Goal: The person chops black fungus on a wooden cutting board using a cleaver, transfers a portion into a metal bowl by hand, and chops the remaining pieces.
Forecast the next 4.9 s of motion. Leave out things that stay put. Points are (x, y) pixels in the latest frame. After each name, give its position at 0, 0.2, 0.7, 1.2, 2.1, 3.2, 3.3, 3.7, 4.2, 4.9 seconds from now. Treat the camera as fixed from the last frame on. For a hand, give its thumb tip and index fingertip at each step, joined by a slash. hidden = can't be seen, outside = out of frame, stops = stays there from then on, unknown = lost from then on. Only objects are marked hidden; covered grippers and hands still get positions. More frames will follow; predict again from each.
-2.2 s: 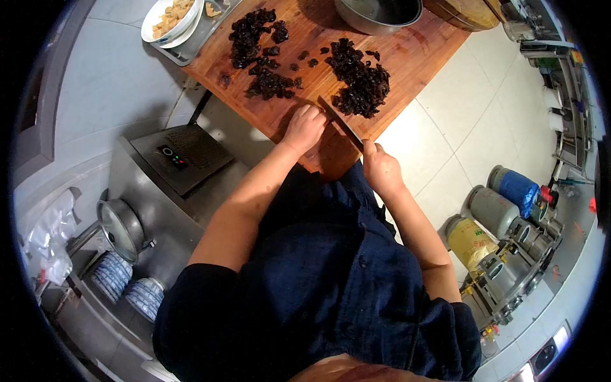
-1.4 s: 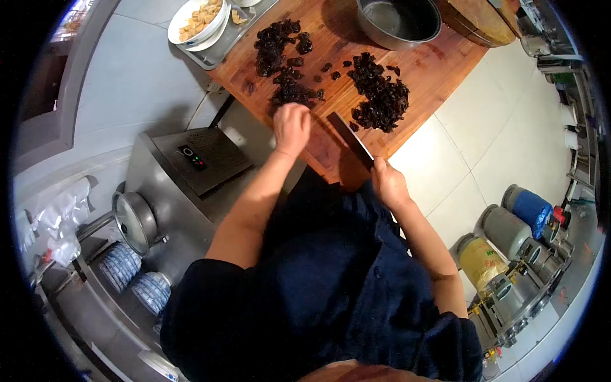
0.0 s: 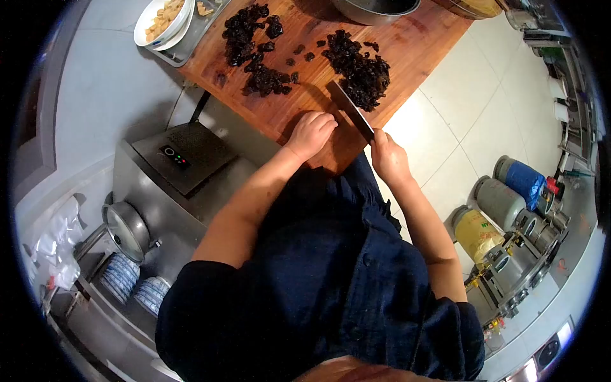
steel cleaver: (350, 109) (348, 127) (350, 120) (352, 122) (357, 109) (341, 116) (341, 118) (354, 101) stops
left hand: (333, 129)/(334, 123) (329, 131)/(329, 128) (333, 132)/(336, 127) (278, 89)/(275, 79) (333, 130)/(336, 123) (322, 124)/(321, 119) (306, 112)/(305, 107) (261, 75)/(258, 64) (254, 63)/(250, 49) (256, 98)/(253, 95)
right hand: (374, 143)/(376, 132) (379, 159)/(376, 148) (374, 152)/(375, 145) (382, 153)/(379, 143) (381, 142)/(381, 133) (363, 149)/(367, 143) (363, 152)/(366, 146) (379, 135)/(381, 128) stops

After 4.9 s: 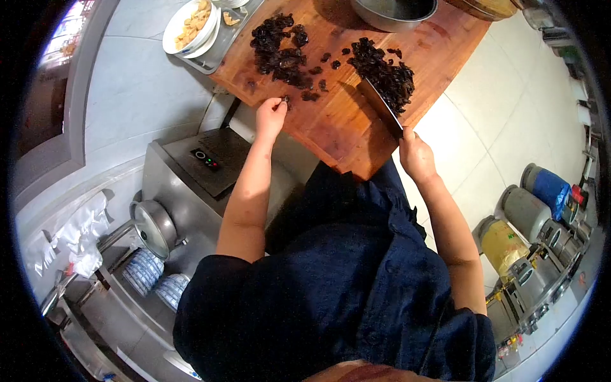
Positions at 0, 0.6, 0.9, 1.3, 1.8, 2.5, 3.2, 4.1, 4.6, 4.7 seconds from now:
steel cleaver: (381, 107) (382, 108) (382, 108) (378, 123) (364, 127) (358, 122) (377, 108) stops
black fungus piece: (285, 101) (323, 108) (346, 114) (351, 118) hidden hidden hidden hidden hidden hidden
left hand: (285, 104)/(282, 101) (353, 114)/(352, 110) (348, 125)/(349, 119) (348, 122)/(349, 116) (344, 122)/(342, 118) (343, 124)/(340, 119) (293, 80)/(291, 76) (351, 124)/(348, 114) (349, 132)/(349, 130) (352, 137)/(352, 136)
right hand: (404, 141)/(405, 135) (405, 142)/(406, 138) (403, 143)/(405, 141) (399, 156)/(404, 151) (390, 157)/(391, 150) (382, 155)/(385, 150) (397, 140)/(401, 136) stops

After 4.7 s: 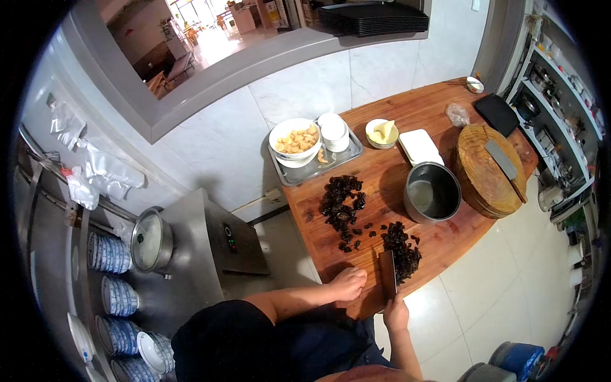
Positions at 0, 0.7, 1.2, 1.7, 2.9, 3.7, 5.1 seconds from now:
steel cleaver: (388, 274) (388, 273) (377, 283) (374, 284) (386, 275) (370, 281) (386, 275)
left hand: (360, 286)/(360, 286) (366, 271)/(365, 269) (363, 272)/(363, 269) (362, 274)/(361, 270) (346, 225)/(345, 225) (358, 277)/(359, 275) (350, 204)/(350, 204)
right hand: (390, 301)/(396, 295) (390, 299)/(395, 296) (384, 310)/(388, 305) (380, 311)/(384, 308) (392, 302)/(394, 299) (380, 309)/(383, 304) (390, 304)/(393, 300)

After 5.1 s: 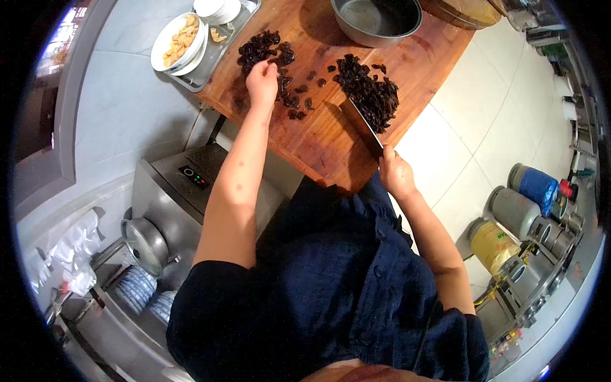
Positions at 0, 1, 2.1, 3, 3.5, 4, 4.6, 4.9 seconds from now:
steel cleaver: (363, 126) (359, 136) (349, 148) (365, 125) (363, 134) (350, 141) (345, 141) (351, 133)
left hand: (273, 65)/(274, 64) (339, 142)/(338, 135) (266, 104)/(262, 96) (330, 130)/(329, 125) (329, 148)/(329, 141) (334, 145)/(332, 140) (309, 126)/(306, 122) (281, 89)/(278, 85)
right hand: (384, 160)/(386, 154) (384, 167)/(386, 160) (371, 172)/(372, 167) (386, 156)/(389, 153) (383, 167)/(387, 162) (375, 173)/(376, 165) (370, 170)/(372, 165) (375, 164)/(376, 159)

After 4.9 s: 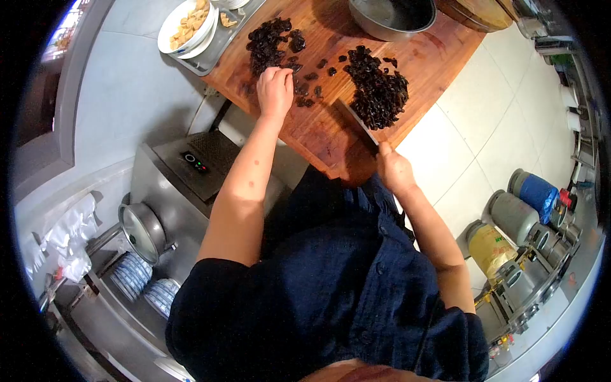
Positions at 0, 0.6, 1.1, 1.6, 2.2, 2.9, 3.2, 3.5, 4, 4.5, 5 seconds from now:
steel cleaver: (359, 124) (371, 117) (365, 128) (357, 122) (368, 116) (368, 116) (364, 126) (353, 135) (351, 138) (334, 142) (365, 115)
black fungus piece: hidden hidden hidden hidden (285, 83) (335, 122) (339, 122) hidden hidden hidden hidden
left hand: (291, 76)/(288, 72) (337, 117)/(335, 114) (338, 126)/(335, 119) (320, 114)/(317, 112) (287, 84)/(280, 83) (335, 129)/(329, 117) (335, 126)/(330, 117) (334, 129)/(327, 122) (330, 130)/(327, 125) (290, 102)/(288, 96) (287, 71)/(286, 67)
right hand: (382, 157)/(383, 152) (390, 149)/(394, 147) (386, 161)/(390, 157) (375, 156)/(380, 151) (389, 149)/(391, 146) (388, 149)/(392, 147) (384, 159)/(389, 155) (379, 166)/(381, 161) (380, 170)/(380, 163) (361, 166)/(362, 161) (386, 150)/(389, 144)

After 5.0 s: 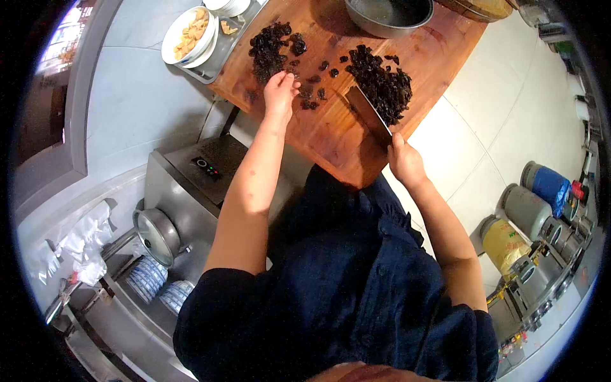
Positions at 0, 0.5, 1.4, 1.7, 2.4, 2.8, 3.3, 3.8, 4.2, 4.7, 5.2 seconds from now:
steel cleaver: (369, 115) (370, 114) (371, 120) (369, 122) (350, 135) (370, 116) (368, 118) (358, 127) (420, 109) (384, 105) (382, 126)
pile of chopped black fungus: (383, 84) (383, 84) (383, 84) (383, 84) (383, 84) (383, 84) (383, 84) (383, 84) (383, 84) (371, 81) (371, 81)
black fungus piece: hidden (331, 114) (334, 111) (348, 123) hidden hidden hidden hidden hidden hidden hidden
left hand: (290, 75)/(289, 71) (330, 118)/(325, 109) (331, 113)/(325, 110) (346, 129)/(340, 122) (298, 92)/(296, 89) (286, 69)/(286, 67) (342, 130)/(343, 125) (341, 133)/(340, 126) (319, 114)/(297, 79) (379, 126)/(377, 90) (385, 123)/(379, 94)
right hand: (392, 149)/(394, 143) (390, 148)/(394, 145) (388, 153)/(393, 151) (388, 154)/(391, 152) (376, 165)/(379, 161) (389, 150)/(393, 148) (389, 152)/(392, 149) (382, 162)/(384, 156) (425, 150)/(429, 138) (392, 147)/(397, 133) (380, 150)/(385, 149)

